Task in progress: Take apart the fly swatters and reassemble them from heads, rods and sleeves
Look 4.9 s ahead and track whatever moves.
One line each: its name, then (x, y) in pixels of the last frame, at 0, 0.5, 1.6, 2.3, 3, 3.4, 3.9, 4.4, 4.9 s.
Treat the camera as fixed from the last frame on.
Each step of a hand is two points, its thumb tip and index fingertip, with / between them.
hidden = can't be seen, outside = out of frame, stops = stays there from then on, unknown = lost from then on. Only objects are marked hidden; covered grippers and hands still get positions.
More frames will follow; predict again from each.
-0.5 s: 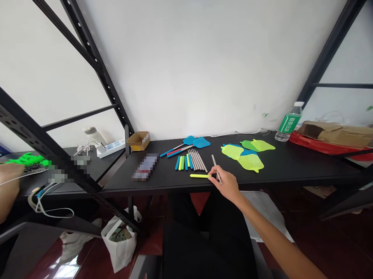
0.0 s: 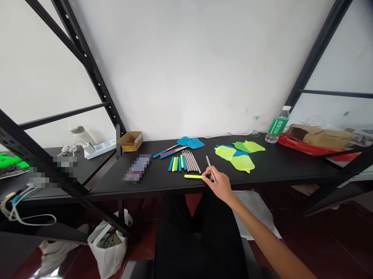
yellow-green handle sleeve: (194, 177) (197, 170) (192, 173) (190, 172) stops
silver metal rod: (211, 170) (217, 165) (222, 166) (219, 166) (218, 166) (217, 165) (216, 164) (215, 165) (216, 167)
right hand: (205, 177)/(205, 175) (209, 172)/(211, 170) (224, 161)/(220, 164) (226, 159)/(223, 164) (224, 161)/(223, 162) (223, 162)/(223, 163) (222, 163)/(220, 162) (222, 163)/(219, 164) (221, 163)/(222, 171)

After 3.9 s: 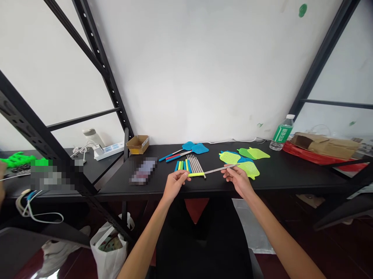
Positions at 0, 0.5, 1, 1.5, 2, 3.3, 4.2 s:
left hand: (189, 173)/(190, 173) (188, 173)/(190, 173) (189, 175)/(190, 174) (188, 174)/(190, 174) (187, 174)/(189, 174) (185, 172)/(186, 171) (183, 171)/(180, 171)
right hand: (228, 169)/(225, 167) (227, 169)/(224, 169) (227, 168)/(228, 177) (226, 169)/(224, 168) (226, 169)/(224, 171) (225, 172)/(224, 169) (222, 173)/(221, 170)

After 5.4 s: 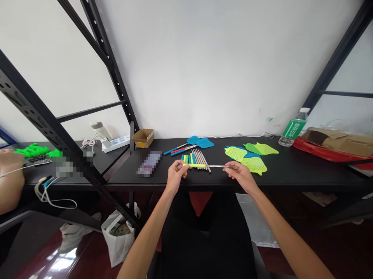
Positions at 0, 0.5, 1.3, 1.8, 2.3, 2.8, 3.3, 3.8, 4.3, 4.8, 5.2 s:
right hand: (226, 169)/(225, 166) (226, 166)/(226, 174) (225, 171)/(224, 168) (225, 169)/(224, 171) (226, 168)/(225, 176) (224, 170)/(222, 167) (224, 170)/(222, 170) (225, 169)/(223, 173) (225, 168)/(224, 176) (222, 171)/(222, 170) (224, 170)/(223, 174)

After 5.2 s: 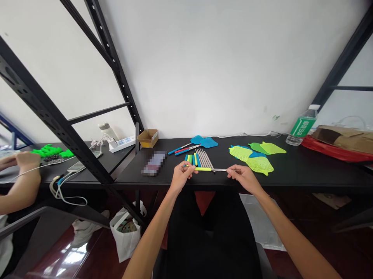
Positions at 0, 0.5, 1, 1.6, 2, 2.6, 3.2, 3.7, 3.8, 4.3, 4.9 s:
left hand: (195, 166)/(192, 167) (196, 172)/(192, 172) (197, 171)/(194, 170) (196, 166)/(198, 168) (198, 168)/(200, 169) (198, 167)/(200, 168) (198, 167)/(200, 168) (199, 168)/(201, 169) (199, 169)/(202, 170) (200, 169)/(203, 169) (202, 172)/(203, 170)

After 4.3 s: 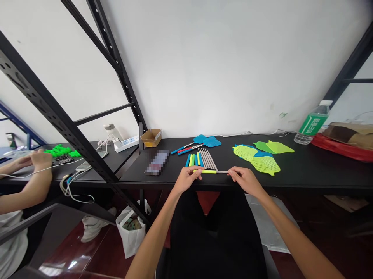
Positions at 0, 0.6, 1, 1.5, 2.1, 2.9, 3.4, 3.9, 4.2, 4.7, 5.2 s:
left hand: (202, 170)/(205, 169) (204, 173)/(206, 170) (202, 170)/(202, 166) (197, 165)/(198, 164) (199, 166)/(198, 173) (201, 170)/(200, 170) (200, 168)/(201, 167) (200, 167)/(201, 171) stops
right hand: (230, 170)/(229, 178) (229, 172)/(228, 169) (229, 170)/(227, 172) (231, 170)/(228, 167) (234, 167)/(233, 173) (234, 167)/(240, 178) (235, 166)/(233, 175) (233, 169)/(230, 168) (232, 169)/(230, 170) (232, 168)/(230, 171) (232, 168)/(231, 174)

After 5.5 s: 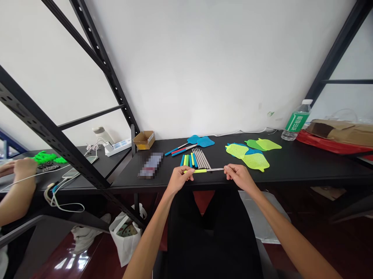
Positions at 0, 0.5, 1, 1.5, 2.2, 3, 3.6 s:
right hand: (225, 166)/(226, 176) (226, 164)/(231, 177) (225, 166)/(222, 166) (225, 166)/(223, 166) (227, 167)/(227, 176) (236, 159)/(235, 157) (249, 160)/(272, 147)

